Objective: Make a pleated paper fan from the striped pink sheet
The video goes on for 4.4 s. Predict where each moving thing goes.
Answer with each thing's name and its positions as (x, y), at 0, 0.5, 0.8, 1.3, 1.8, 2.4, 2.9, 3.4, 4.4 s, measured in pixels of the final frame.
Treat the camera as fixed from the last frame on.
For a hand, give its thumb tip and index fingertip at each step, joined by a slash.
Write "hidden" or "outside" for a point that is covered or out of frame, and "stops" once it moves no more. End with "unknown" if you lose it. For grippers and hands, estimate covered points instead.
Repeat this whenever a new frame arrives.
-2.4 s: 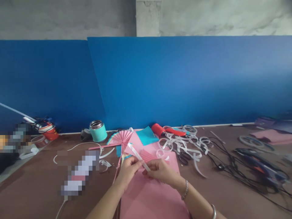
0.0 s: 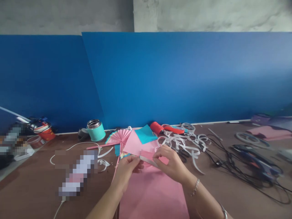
pleated pink striped paper with taped edge: (153, 164) (159, 174) (159, 176) (160, 178) (159, 176) (150, 163) (154, 152) stops
white tape backing strip: (151, 162) (148, 166) (148, 169) (149, 171) (149, 170) (148, 159) (152, 152) (155, 152) (157, 150)
left hand: (141, 157)/(142, 162) (148, 165)/(147, 168) (148, 168)/(146, 173) (146, 170)/(146, 174) (147, 171)/(147, 174) (142, 159)/(143, 165) (145, 162)/(147, 167) (145, 165)/(147, 172) (146, 165)/(147, 172)
right hand: (155, 157)/(155, 161) (148, 166)/(152, 173) (151, 170)/(152, 175) (153, 173)/(153, 177) (152, 173)/(154, 177) (157, 155)/(154, 158) (148, 161)/(145, 164) (147, 162)/(146, 167) (148, 164)/(144, 168)

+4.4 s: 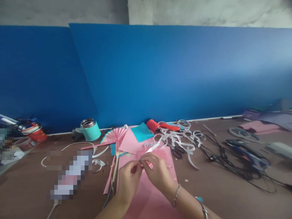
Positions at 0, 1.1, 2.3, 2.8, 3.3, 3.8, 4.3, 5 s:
pleated pink striped paper with taped edge: (151, 150) (137, 142) (145, 153) (136, 150) (133, 143) (142, 148) (142, 148) (139, 146)
pleated pink paper with striped ends: (165, 161) (165, 161) (155, 165) (150, 164) (148, 170) (147, 168) (145, 165) (148, 171)
white tape backing strip: (153, 148) (179, 135) hidden hidden hidden hidden hidden hidden
left hand: (142, 163)/(143, 170) (124, 148)/(125, 149) (128, 151)/(129, 150) (117, 145)/(116, 146) (118, 145)/(118, 145) (128, 152)/(130, 150) (128, 153)/(131, 151) (124, 151)/(126, 149)
right hand: (144, 162)/(140, 166) (187, 135)/(187, 137) (153, 148)/(147, 151) (156, 170)/(147, 159) (155, 168)/(146, 169) (145, 171)/(144, 169) (145, 169)/(142, 166) (152, 161)/(150, 156)

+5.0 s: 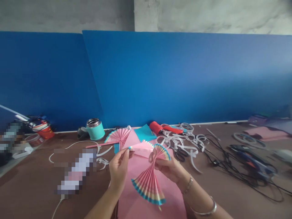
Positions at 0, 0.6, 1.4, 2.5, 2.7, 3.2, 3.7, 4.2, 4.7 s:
pleated pink striped paper with taped edge: (142, 147) (132, 141) (134, 143) (136, 144) (136, 144) (138, 146) (145, 150) (147, 151) (149, 152)
pleated pink paper with striped ends: (152, 172) (152, 182) (144, 185) (142, 184) (141, 183) (143, 168) (144, 170) (143, 173) (142, 172)
left hand: (128, 150)/(130, 148) (118, 145)/(119, 143) (120, 145)/(121, 145) (121, 146)/(122, 145) (122, 147)/(123, 146) (125, 147)/(125, 147) (130, 151)/(132, 150) (132, 152)/(134, 151) (133, 154)/(136, 154)
right hand: (155, 162)/(154, 157) (163, 155)/(157, 150) (149, 193)/(131, 174) (145, 193)/(132, 175) (146, 191)/(133, 174) (147, 175)/(137, 156) (145, 179)/(135, 156) (141, 167)/(134, 160) (144, 163)/(140, 167)

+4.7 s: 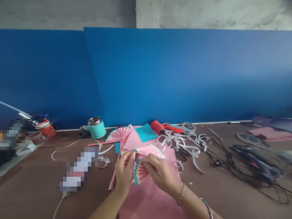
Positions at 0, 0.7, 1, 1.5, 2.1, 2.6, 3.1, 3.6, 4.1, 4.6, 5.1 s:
pleated pink paper with striped ends: (143, 171) (143, 174) (145, 174) (150, 178) (149, 180) (147, 178) (147, 178) (146, 173) (149, 173) (149, 173) (150, 175)
left hand: (135, 153)/(137, 153) (136, 154)/(138, 154) (138, 156)/(140, 155) (139, 159)/(142, 155) (134, 154)/(135, 152) (137, 156)/(139, 154) (137, 159)/(140, 155) (137, 156)/(139, 154) (140, 160)/(143, 156) stops
right hand: (146, 162)/(142, 166) (146, 165)/(143, 168) (147, 163)/(145, 167) (146, 164)/(146, 168) (145, 167)/(141, 163) (145, 166)/(140, 162) (144, 168)/(139, 165) (150, 162)/(144, 163) (149, 159)/(145, 160) (149, 159)/(145, 161) (147, 162)/(144, 164)

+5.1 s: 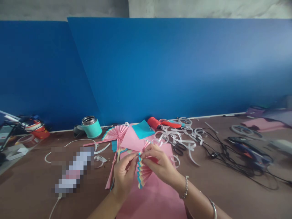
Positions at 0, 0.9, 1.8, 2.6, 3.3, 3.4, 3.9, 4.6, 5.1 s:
pleated pink striped paper with taped edge: (146, 148) (145, 147) (146, 148) (149, 150) (151, 148) (151, 149) (157, 160) (159, 161) (160, 162)
pleated pink paper with striped ends: (146, 172) (144, 169) (143, 173) (143, 175) (149, 176) (149, 176) (150, 177) stops
left hand: (136, 158)/(140, 154) (134, 155)/(136, 153) (135, 156)/(138, 153) (136, 157)/(138, 155) (139, 160)/(144, 156) (139, 160)/(144, 156) (139, 162)/(145, 157) (139, 163)/(145, 160) (140, 164)/(146, 160)
right hand: (143, 159)/(140, 161) (145, 157)/(138, 153) (146, 163)/(139, 164) (143, 165)/(138, 167) (147, 159)/(145, 164) (147, 158)/(145, 164) (148, 160)/(147, 165) stops

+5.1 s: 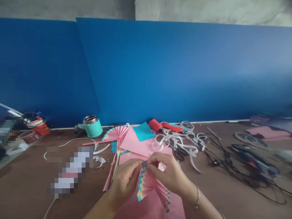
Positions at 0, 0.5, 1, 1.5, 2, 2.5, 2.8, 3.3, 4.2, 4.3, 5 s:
pleated pink striped paper with taped edge: (161, 166) (161, 166) (161, 168) (162, 170) (161, 168) (160, 167) (158, 168) (154, 166) (158, 152) (158, 151) (149, 145)
pleated pink paper with striped ends: (151, 183) (153, 183) (151, 184) (154, 187) (154, 187) (153, 185) (152, 183) (147, 175) (144, 172) (143, 173) (145, 161)
left hand: (140, 168)/(146, 164) (141, 167)/(147, 166) (140, 168)/(147, 166) (140, 168)/(147, 168) (140, 167)/(148, 167) (141, 167)/(148, 168) (143, 166)/(146, 165) (146, 163)/(145, 157) (143, 162)/(143, 159) (142, 161)/(143, 158) (132, 154)/(133, 151)
right hand: (150, 165)/(148, 170) (151, 166)/(149, 170) (151, 167)/(148, 170) (152, 169)/(149, 172) (152, 167)/(149, 171) (151, 165)/(149, 170) (150, 164)/(148, 168) (150, 164)/(147, 163) (148, 164)/(141, 160) (148, 164)/(141, 159) (151, 155)/(153, 160)

